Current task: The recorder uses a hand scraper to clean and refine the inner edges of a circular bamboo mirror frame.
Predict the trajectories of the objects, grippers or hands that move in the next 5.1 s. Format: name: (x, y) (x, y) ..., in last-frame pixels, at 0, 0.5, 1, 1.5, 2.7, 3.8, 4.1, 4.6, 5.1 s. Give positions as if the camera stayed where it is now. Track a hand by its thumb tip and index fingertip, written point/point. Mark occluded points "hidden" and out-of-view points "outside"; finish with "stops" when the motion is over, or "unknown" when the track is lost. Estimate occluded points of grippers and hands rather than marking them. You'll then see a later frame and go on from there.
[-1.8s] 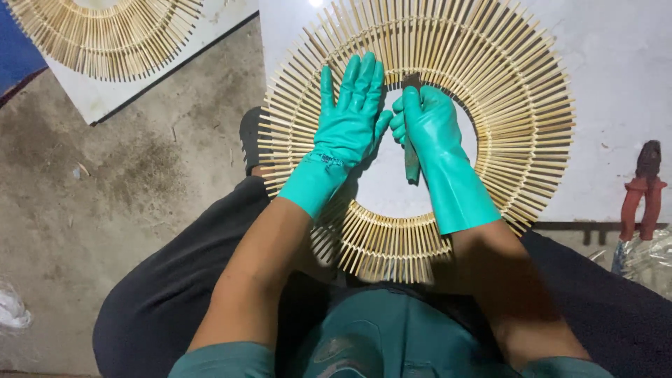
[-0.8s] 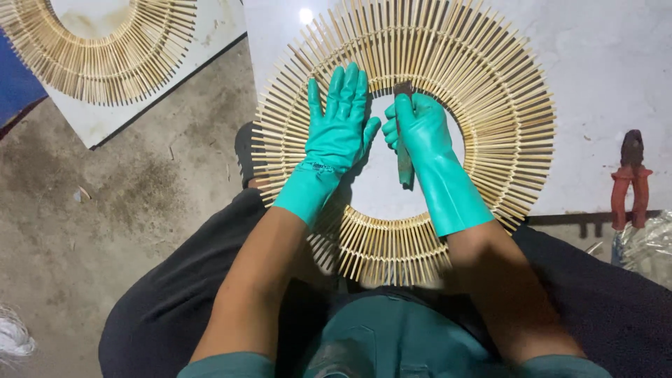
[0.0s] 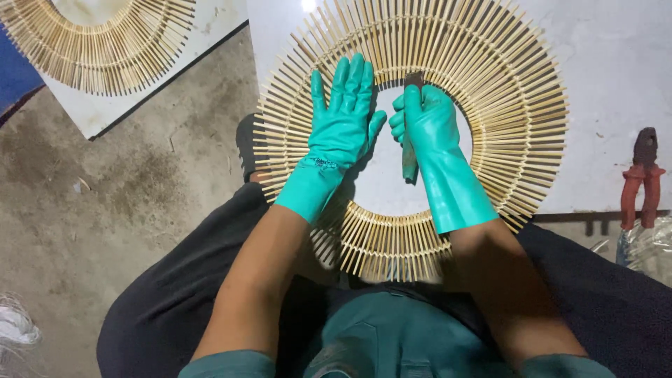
round bamboo sunburst frame: (412, 136) (406, 138) (405, 135) (404, 134) (408, 135) (406, 134) (408, 134) (407, 134) (408, 123)
green-handled scraper: (410, 130) (413, 133) (403, 129) (406, 129) (401, 127) (415, 105) (406, 122) (409, 121) (415, 125)
left hand: (382, 115)/(365, 64) (374, 114)/(344, 65) (382, 119)/(372, 67) (384, 118)/(372, 66) (378, 115)/(362, 65) (378, 115)/(360, 67) (379, 115)/(361, 67) (379, 114)/(360, 66) (373, 113)/(338, 65)
right hand: (410, 88)/(402, 106) (414, 91)/(406, 107) (401, 88)/(394, 108) (405, 88)/(398, 106) (395, 89)/(391, 106) (415, 58)/(407, 79) (403, 83)/(396, 100) (409, 81)/(401, 98) (414, 84)/(406, 101)

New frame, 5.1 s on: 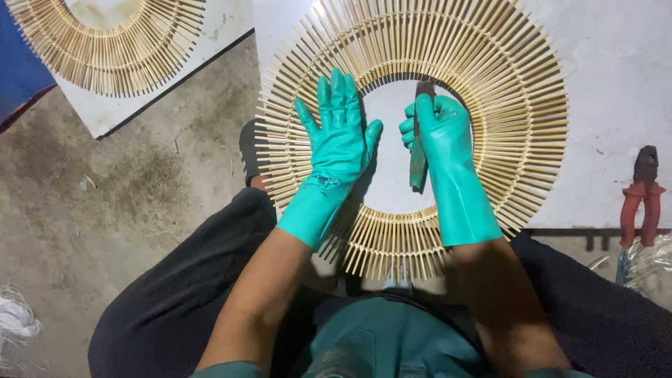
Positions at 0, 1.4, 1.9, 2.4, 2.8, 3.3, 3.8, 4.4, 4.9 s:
round bamboo sunburst frame: (413, 134) (451, 149) (494, 193) (435, 132) (409, 106) (412, 117) (410, 121) (407, 129) (406, 130)
green-handled scraper: (420, 138) (610, 147) stops
left hand: (377, 124)/(342, 77) (288, 162)/(286, 166) (271, 146)/(295, 151) (199, 153)/(241, 134) (230, 123)/(259, 122) (332, 117)/(317, 99) (340, 98)/(327, 78) (341, 91)/(333, 94) (355, 91)/(349, 66)
right hand: (419, 97)/(410, 112) (390, 185)/(405, 169) (435, 180)/(438, 165) unknown

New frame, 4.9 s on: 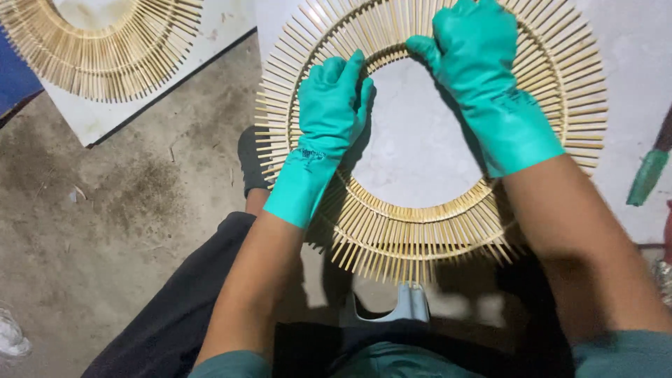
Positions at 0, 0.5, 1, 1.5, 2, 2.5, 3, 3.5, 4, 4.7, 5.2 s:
round bamboo sunburst frame: (425, 128) (439, 130) (448, 119) (444, 124) (438, 119) (437, 97) (438, 84) (433, 84) (403, 70) outside outside
left hand: (368, 85)/(361, 57) (368, 86)/(375, 59) (372, 137)/(362, 91) (416, 204)/(394, 182) (414, 193)/(390, 180) (360, 109)/(351, 97) (355, 99)/(348, 89) (357, 110)/(346, 94) (407, 147)/(407, 142) (474, 27)/(461, 32) outside
right hand: (414, 52)/(455, 43) (457, 31)/(478, 27) (518, 135)/(529, 155) (447, 206)/(474, 196) (441, 195)/(467, 189) (508, 120)/(509, 136) (508, 108)/(515, 120) (511, 94)/(520, 106) unknown

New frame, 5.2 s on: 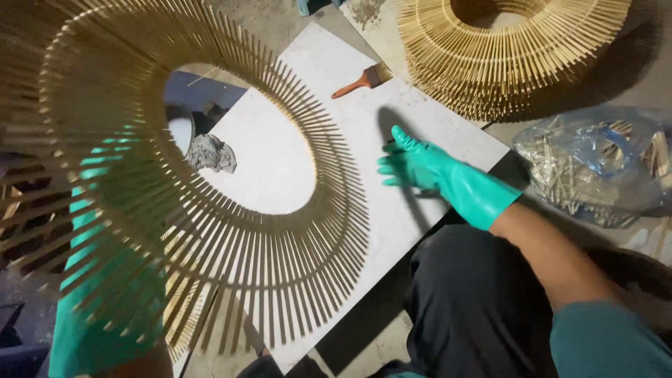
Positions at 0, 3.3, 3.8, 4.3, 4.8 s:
round bamboo sunburst frame: (184, 310) (56, 368) (63, 369) (147, 325) (295, 291)
left hand: (225, 136)/(231, 132) (130, 336)/(76, 348) (129, 340)/(96, 353) (221, 361)/(165, 330) outside/(306, 342)

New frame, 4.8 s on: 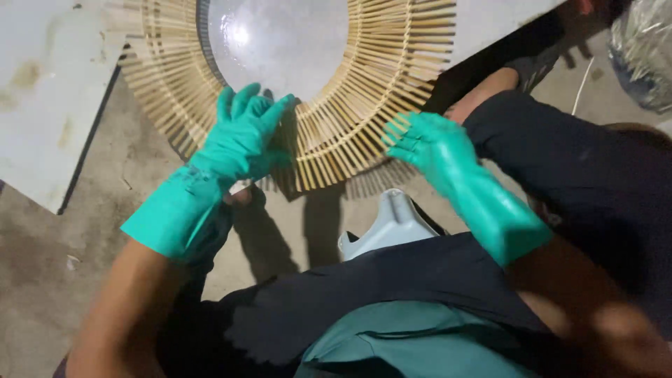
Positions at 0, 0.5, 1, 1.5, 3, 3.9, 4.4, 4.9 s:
round bamboo sunburst frame: (278, 37) (264, 51) (277, 52) (293, 51) (301, 60) (290, 53) (288, 59) (290, 66)
left hand: (284, 162)/(291, 99) (319, 106)/(302, 70) (330, 103)/(326, 54) (330, 107)/(327, 74) (334, 111)/(327, 74) (335, 102)/(326, 63) (331, 105)/(322, 65) (329, 101)/(322, 62)
right hand: (421, 115)/(405, 117) (401, 130)/(396, 125) (412, 125)/(403, 120) (404, 137)/(394, 137) (414, 118)/(404, 123) (410, 114)/(396, 124) (387, 134)/(382, 135) (384, 131)/(381, 132)

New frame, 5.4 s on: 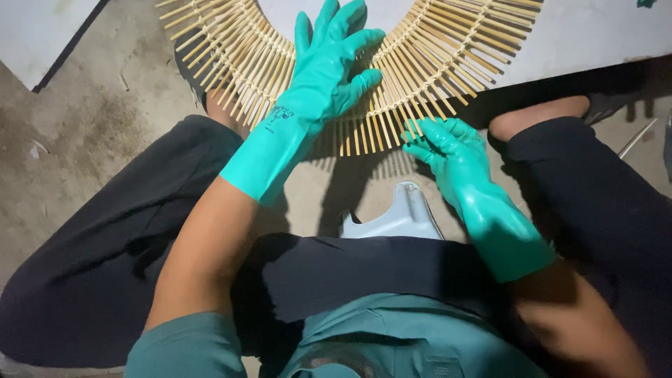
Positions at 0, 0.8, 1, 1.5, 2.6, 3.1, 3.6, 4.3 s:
round bamboo sunburst frame: (341, 13) (357, 16) (361, 21) (359, 19) (362, 19) (369, 22) (365, 21) (373, 26)
left hand: (373, 79)/(378, 34) (368, 85)/(375, 50) (380, 78)/(386, 41) (383, 75)/(389, 34) (383, 76)/(390, 40) (395, 77)/(389, 33) (392, 76)/(397, 31) (394, 72)/(394, 26)
right hand: (429, 127)/(425, 127) (440, 125)/(428, 124) (440, 126)/(431, 125) (428, 135)/(421, 137) (434, 130)/(423, 130) (417, 135)/(408, 139) (421, 136)/(415, 137) (419, 130)/(408, 134)

